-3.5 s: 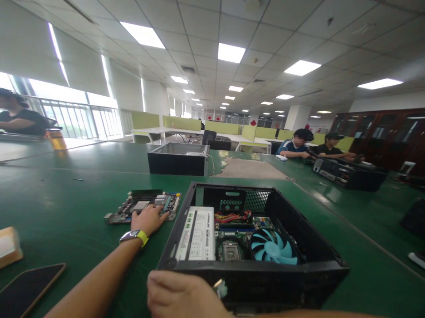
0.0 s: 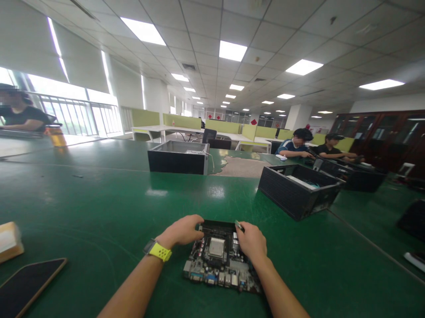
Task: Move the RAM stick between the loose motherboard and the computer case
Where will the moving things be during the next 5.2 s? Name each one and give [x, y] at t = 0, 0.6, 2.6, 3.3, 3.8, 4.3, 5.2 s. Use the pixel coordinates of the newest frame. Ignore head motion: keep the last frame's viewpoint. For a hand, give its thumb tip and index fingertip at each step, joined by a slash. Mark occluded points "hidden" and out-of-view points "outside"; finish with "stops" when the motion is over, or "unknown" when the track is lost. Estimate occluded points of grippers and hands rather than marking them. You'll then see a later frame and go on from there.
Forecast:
black open computer case with blue fan: [300, 191] [300, 191] [300, 192] [282, 223] [254, 246] stops
loose motherboard: [221, 258] [221, 258] [122, 211] stops
left hand: [202, 234]/[205, 223] [202, 235]/[205, 224] [149, 210]/[150, 202] [223, 190]/[224, 188] [236, 222]/[239, 221] [233, 240]/[231, 233] unknown
right hand: [238, 225]/[236, 227] [238, 228]/[236, 228] [301, 183]/[302, 185] [248, 225]/[248, 215] [253, 192]/[259, 202] [257, 220]/[255, 217] [259, 223]/[257, 217]

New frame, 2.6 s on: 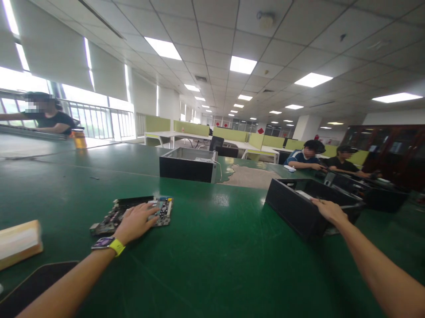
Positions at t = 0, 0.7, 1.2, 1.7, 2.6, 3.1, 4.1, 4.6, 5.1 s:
black open computer case with blue fan: [312, 208] [296, 242] [264, 264] [264, 264] [264, 264] [264, 264] [296, 238] [313, 225] [325, 210]
loose motherboard: [135, 216] [136, 216] [136, 216] [136, 216] [136, 216] [136, 216] hidden hidden [168, 219]
left hand: [158, 216]/[160, 208] [234, 202]/[234, 199] [246, 236]/[248, 235] [242, 255]/[239, 247] unknown
right hand: [313, 198]/[314, 200] [259, 242]/[259, 230] [266, 207]/[272, 217] [267, 236]/[265, 231] [268, 239]/[266, 232] [260, 243]/[267, 232] unknown

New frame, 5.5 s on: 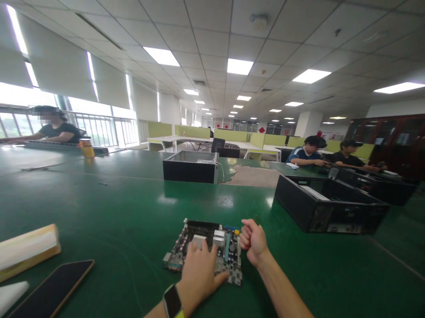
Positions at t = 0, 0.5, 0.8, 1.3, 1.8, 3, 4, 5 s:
black open computer case with blue fan: [327, 204] [327, 204] [327, 204] [327, 204] [327, 204] [327, 204] [325, 204] [255, 264]
loose motherboard: [206, 252] [232, 286] [231, 285] [231, 285] [231, 284] [233, 278] hidden [144, 213]
green RAM stick: [265, 216] [258, 231] [245, 236] [244, 239] [243, 240] [254, 229] hidden hidden
left hand: [230, 275]/[217, 249] [254, 286]/[239, 271] [210, 239]/[214, 224] [209, 238]/[214, 236] [209, 242]/[213, 239] [257, 317]/[258, 285] unknown
right hand: [244, 222]/[254, 237] [243, 224]/[253, 237] [240, 246]/[240, 240] [239, 244]/[239, 245] [238, 245]/[238, 246] [244, 230]/[247, 234] [308, 196]/[317, 195] [183, 299]/[201, 257]

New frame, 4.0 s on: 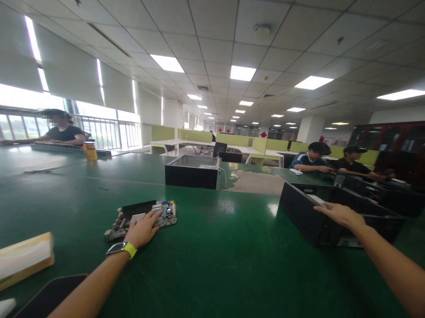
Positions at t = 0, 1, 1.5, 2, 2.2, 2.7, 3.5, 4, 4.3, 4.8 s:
black open computer case with blue fan: [335, 216] [266, 290] [266, 294] [266, 294] [266, 294] [266, 294] [266, 294] [266, 294] [270, 286] [297, 252]
green RAM stick: hidden hidden hidden hidden hidden hidden hidden [179, 296] [125, 315] [229, 217]
right hand: [317, 206]/[325, 205] outside/[204, 275] [266, 248]/[271, 242] [263, 249]/[262, 245] [264, 250]/[262, 245] [263, 251]/[261, 246] [258, 243]/[262, 244] outside outside [213, 261]/[220, 255]

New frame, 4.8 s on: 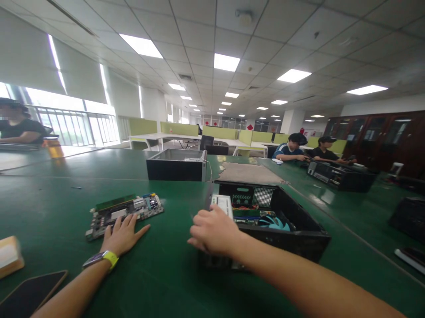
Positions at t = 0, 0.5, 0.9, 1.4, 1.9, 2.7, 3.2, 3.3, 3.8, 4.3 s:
black open computer case with blue fan: [262, 223] [307, 197] stops
loose motherboard: [125, 216] [123, 216] [125, 215] [190, 241] [226, 266] [230, 267] [230, 266] [231, 265] [172, 225] [125, 219]
green RAM stick: [207, 201] [284, 187] [254, 219] [238, 222] [242, 215] [256, 214] hidden hidden hidden hidden
left hand: [147, 225]/[136, 214] [148, 226]/[135, 212] [153, 219]/[145, 208] [211, 279]/[210, 246] [231, 260]/[233, 246] [210, 233]/[212, 227] outside/[252, 280] [259, 306]/[250, 283] [187, 234]/[183, 231] [151, 213]/[148, 204]
right hand: [192, 240]/[199, 235] [277, 186]/[274, 188] [247, 213]/[246, 217] [225, 216]/[236, 225] [234, 215]/[240, 226] [245, 209]/[251, 221] [254, 211]/[262, 222] [254, 210]/[261, 222] [284, 179]/[286, 183] [293, 188]/[295, 190]

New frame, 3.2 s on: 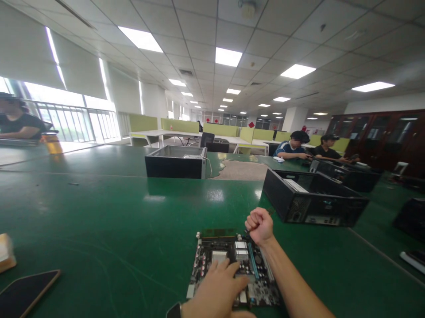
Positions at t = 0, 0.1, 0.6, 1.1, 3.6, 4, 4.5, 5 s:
black open computer case with blue fan: [312, 197] [312, 197] [310, 197] [310, 198] [233, 250] [233, 250] [245, 247] [252, 236]
loose motherboard: [229, 269] [230, 269] [168, 224] [120, 217] [122, 218] stops
green RAM stick: hidden hidden hidden hidden hidden [231, 202] [103, 298] [158, 241]
left hand: outside/[252, 284] [258, 313]/[249, 286] [185, 234]/[182, 230] [148, 211]/[145, 202] [221, 238]/[218, 233] [223, 216]/[225, 218] unknown
right hand: [255, 211]/[263, 223] [254, 210]/[262, 223] [287, 178]/[288, 182] [296, 187]/[298, 189] [237, 227]/[238, 221] [232, 206]/[237, 209] [114, 278]/[132, 267] [158, 235]/[168, 234]

